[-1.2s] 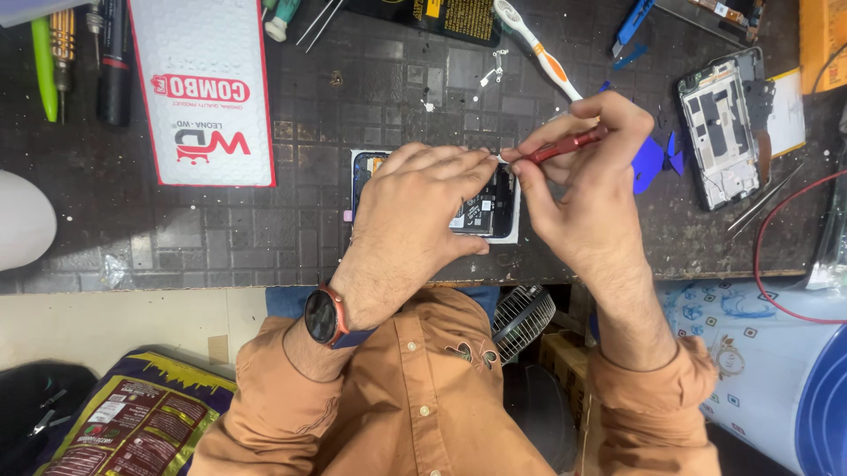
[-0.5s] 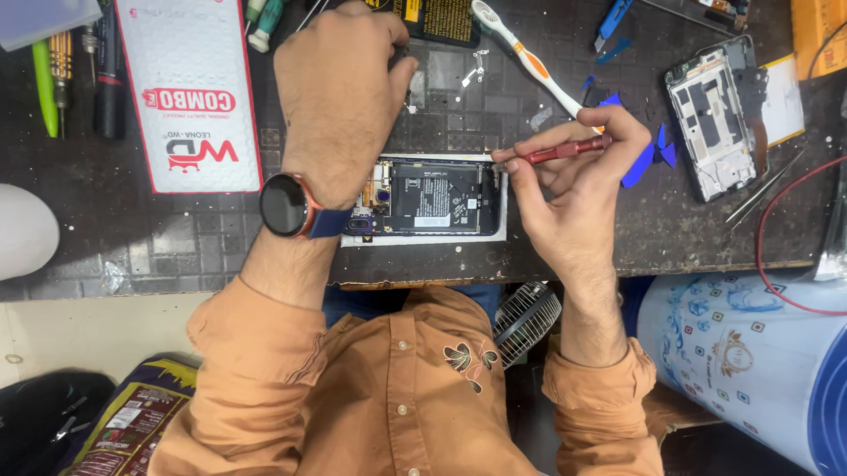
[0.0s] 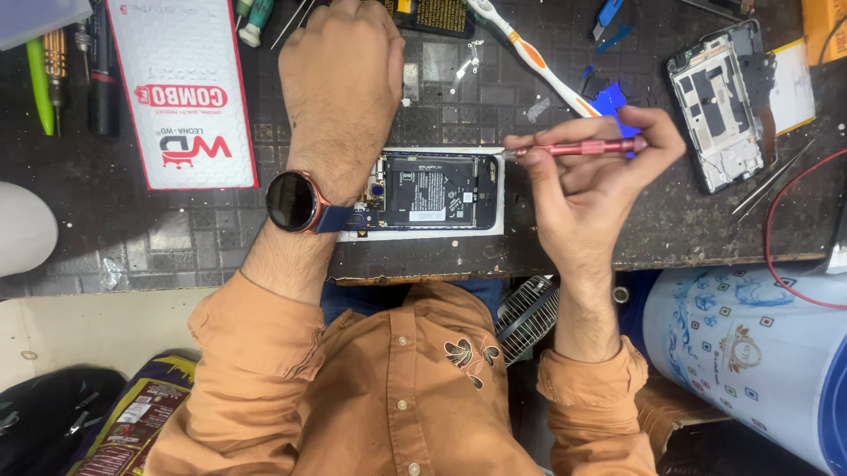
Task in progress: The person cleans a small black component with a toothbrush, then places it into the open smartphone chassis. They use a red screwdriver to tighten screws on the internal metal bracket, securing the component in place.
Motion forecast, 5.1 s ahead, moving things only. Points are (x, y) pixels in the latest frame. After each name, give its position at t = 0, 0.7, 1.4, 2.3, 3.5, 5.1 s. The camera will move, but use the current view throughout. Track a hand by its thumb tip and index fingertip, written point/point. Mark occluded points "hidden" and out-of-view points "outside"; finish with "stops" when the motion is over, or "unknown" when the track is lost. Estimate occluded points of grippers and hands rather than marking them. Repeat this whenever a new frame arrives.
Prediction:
red precision screwdriver: (580, 148) (612, 156) (582, 191) (567, 303) (584, 182) (518, 173)
left hand: (397, 38)/(372, 28) (384, 21)/(374, 28) (364, 207)/(392, 260) (436, 247)/(456, 292) (472, 218)/(464, 202) (470, 209)/(462, 189)
right hand: (535, 143)/(613, 120) (587, 145)/(673, 122) (554, 193)/(651, 154) (500, 283)/(682, 308) (537, 177)/(668, 181) (532, 185)/(573, 166)

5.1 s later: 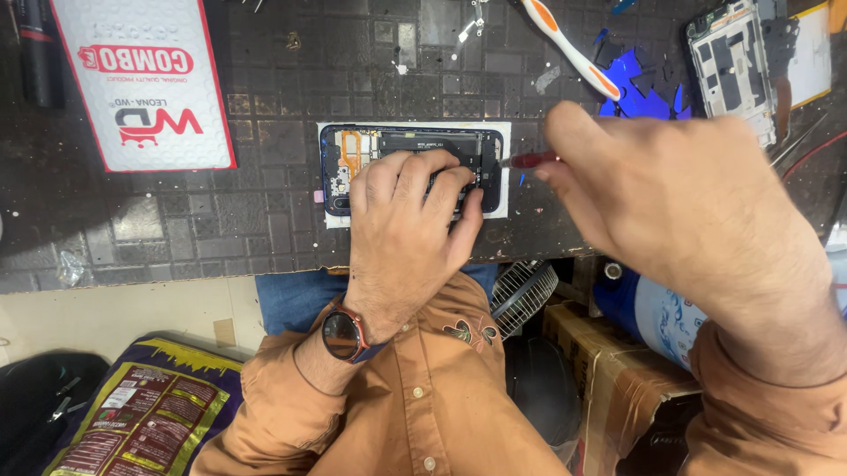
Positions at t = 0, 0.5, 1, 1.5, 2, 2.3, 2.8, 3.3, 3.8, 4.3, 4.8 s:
red precision screwdriver: (532, 160) (521, 165) (541, 163) (532, 163) (550, 162) (569, 163) (576, 164) (575, 169) (575, 168) (588, 157) (624, 149)
left hand: (474, 196)/(466, 174) (474, 197)/(465, 177) (466, 195)/(465, 175) (465, 195)/(462, 174) (478, 218)/(469, 190) (379, 8)/(372, 1) outside (407, 40)/(394, 36) (389, 16)/(384, 15) (357, 9)/(381, 27) (470, 185)/(485, 205)
right hand: (547, 175)/(596, 153) (545, 173)/(606, 148) (544, 174)/(587, 145) (542, 181)/(594, 168) (542, 176)/(563, 140) (551, 165)/(587, 131) (562, 165)/(599, 136) (562, 170)/(597, 149) (561, 170)/(597, 146) (573, 157)/(627, 125) (601, 138)/(679, 108)

